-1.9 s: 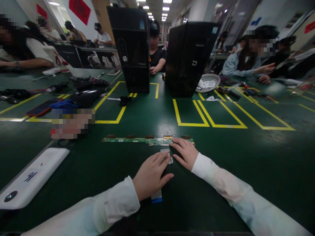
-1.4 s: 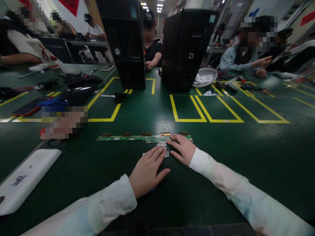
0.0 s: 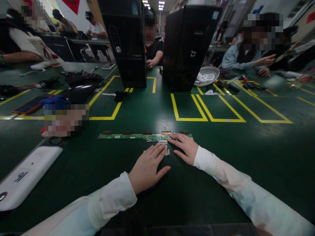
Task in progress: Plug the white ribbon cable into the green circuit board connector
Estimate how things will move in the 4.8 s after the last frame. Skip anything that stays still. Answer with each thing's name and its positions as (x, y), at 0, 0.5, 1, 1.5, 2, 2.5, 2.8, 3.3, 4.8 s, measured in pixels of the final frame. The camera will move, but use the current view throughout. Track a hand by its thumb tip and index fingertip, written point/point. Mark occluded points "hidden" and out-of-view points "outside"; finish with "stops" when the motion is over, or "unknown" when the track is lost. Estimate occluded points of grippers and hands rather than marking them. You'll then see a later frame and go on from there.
white ribbon cable: (153, 162) (152, 162) (152, 162) (152, 161) (152, 162) (151, 161) (151, 160) (151, 160) (238, 181)
long green circuit board: (146, 136) (146, 136) (145, 136) (145, 136) (145, 136) (146, 138) (147, 138) (146, 139) (266, 185)
left hand: (170, 168)/(168, 148) (171, 170)/(169, 148) (168, 167)/(169, 148) (168, 166)/(167, 148) (171, 164)/(168, 146) (157, 159)/(158, 146) (127, 170)/(126, 154) (119, 168)/(116, 154) (119, 168)/(117, 154)
right hand: (174, 151)/(167, 140) (175, 151)/(167, 140) (175, 150)/(168, 140) (175, 150)/(168, 140) (175, 150)/(168, 140) (174, 149)/(168, 140) (174, 149)/(168, 139) (174, 148)/(168, 140) (258, 191)/(253, 172)

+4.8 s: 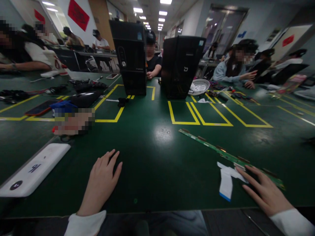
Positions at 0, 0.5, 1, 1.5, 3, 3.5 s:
white ribbon cable: (227, 177) (236, 167) (245, 159) (252, 151) (140, 172) (139, 173)
long green circuit board: (224, 154) (237, 145) (245, 138) (252, 133) stops

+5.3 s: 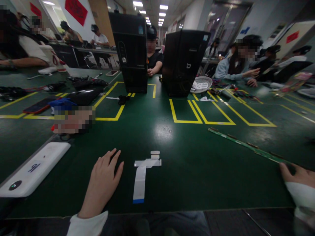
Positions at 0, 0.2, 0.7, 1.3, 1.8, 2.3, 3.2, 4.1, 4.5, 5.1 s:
white ribbon cable: (141, 172) (141, 172) (141, 172) (141, 172) (141, 172) (141, 172) (141, 172) (145, 170) (154, 162) (156, 162)
long green circuit board: (253, 148) (250, 147) (243, 146) (174, 133) (157, 133) (157, 133) (151, 135) (153, 136) (152, 133) (150, 131)
left hand: (122, 164)/(118, 151) (122, 163)/(119, 152) (122, 163)/(118, 152) (122, 163)/(119, 151) (122, 163)/(118, 151) (122, 163)/(119, 152) (122, 163)/(119, 151) (163, 165)/(166, 157) (169, 156)/(171, 149) (171, 162)/(169, 148)
right hand: (279, 162)/(289, 163) (276, 160)/(284, 160) (276, 157)/(280, 156) (201, 143)/(200, 136) (183, 143)/(186, 134) (182, 145)/(178, 138) (176, 146)/(171, 138) (175, 149)/(170, 140) stops

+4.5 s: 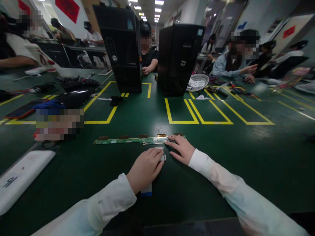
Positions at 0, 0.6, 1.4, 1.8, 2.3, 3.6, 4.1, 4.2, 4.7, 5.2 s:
white ribbon cable: (148, 168) (151, 167) (150, 166) (150, 166) (150, 166) (150, 163) stops
left hand: (163, 162)/(166, 154) (165, 168)/(163, 152) (164, 165)/(164, 150) (165, 165)/(164, 150) (167, 165)/(163, 149) (157, 165)/(155, 148) (118, 180)/(111, 160) (119, 178)/(113, 161) (121, 173)/(116, 159) (121, 172)/(116, 159)
right hand: (170, 152)/(165, 143) (171, 153)/(165, 143) (171, 153)/(165, 143) (171, 154)/(165, 144) (171, 154)/(165, 143) (170, 154)/(165, 143) (170, 153)/(165, 142) (170, 153)/(165, 142) (170, 154)/(163, 145) (164, 162)/(158, 148)

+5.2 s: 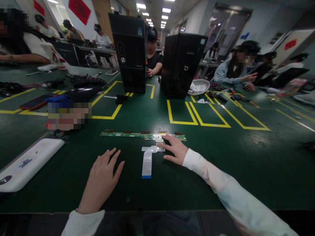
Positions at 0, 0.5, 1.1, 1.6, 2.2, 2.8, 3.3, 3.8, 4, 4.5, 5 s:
white ribbon cable: (148, 156) (168, 163) (233, 176) (251, 167) (238, 139) (229, 129) (229, 131) (228, 133) (228, 137) (223, 132) (185, 135)
long green circuit board: (144, 136) (162, 142) (231, 156) (257, 155) (246, 132) (240, 125) (239, 128) stops
right hand: (163, 157)/(158, 145) (184, 163)/(178, 152) (253, 186)/(245, 172) (270, 182)/(262, 172) (249, 152)/(254, 149) (238, 139)/(243, 138) unknown

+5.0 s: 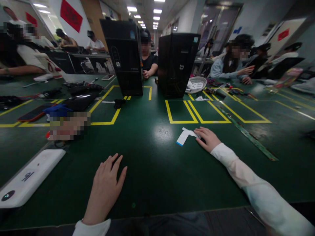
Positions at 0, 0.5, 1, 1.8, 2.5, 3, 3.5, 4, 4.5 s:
white ribbon cable: (186, 134) (145, 157) (143, 163) (143, 163) (142, 164) (142, 164) (143, 165) (145, 167) (145, 168)
long green circuit board: (239, 127) (239, 127) (239, 127) (239, 127) (240, 127) (238, 128) (218, 132) (185, 134) (158, 136)
left hand: (126, 168)/(121, 156) (125, 168)/(122, 156) (149, 163)/(157, 157) (157, 166)/(162, 154) (157, 164)/(160, 152) (157, 163)/(160, 152) (158, 166)/(161, 154) (161, 169)/(162, 156) (161, 169)/(162, 157)
right hand: (197, 138)/(194, 132) (159, 160)/(153, 149) (159, 164)/(152, 150) (191, 131)/(194, 123) (226, 126)/(236, 125) (225, 127)/(233, 126) (214, 137)/(215, 133) (190, 150)/(186, 138) (165, 160)/(161, 143)

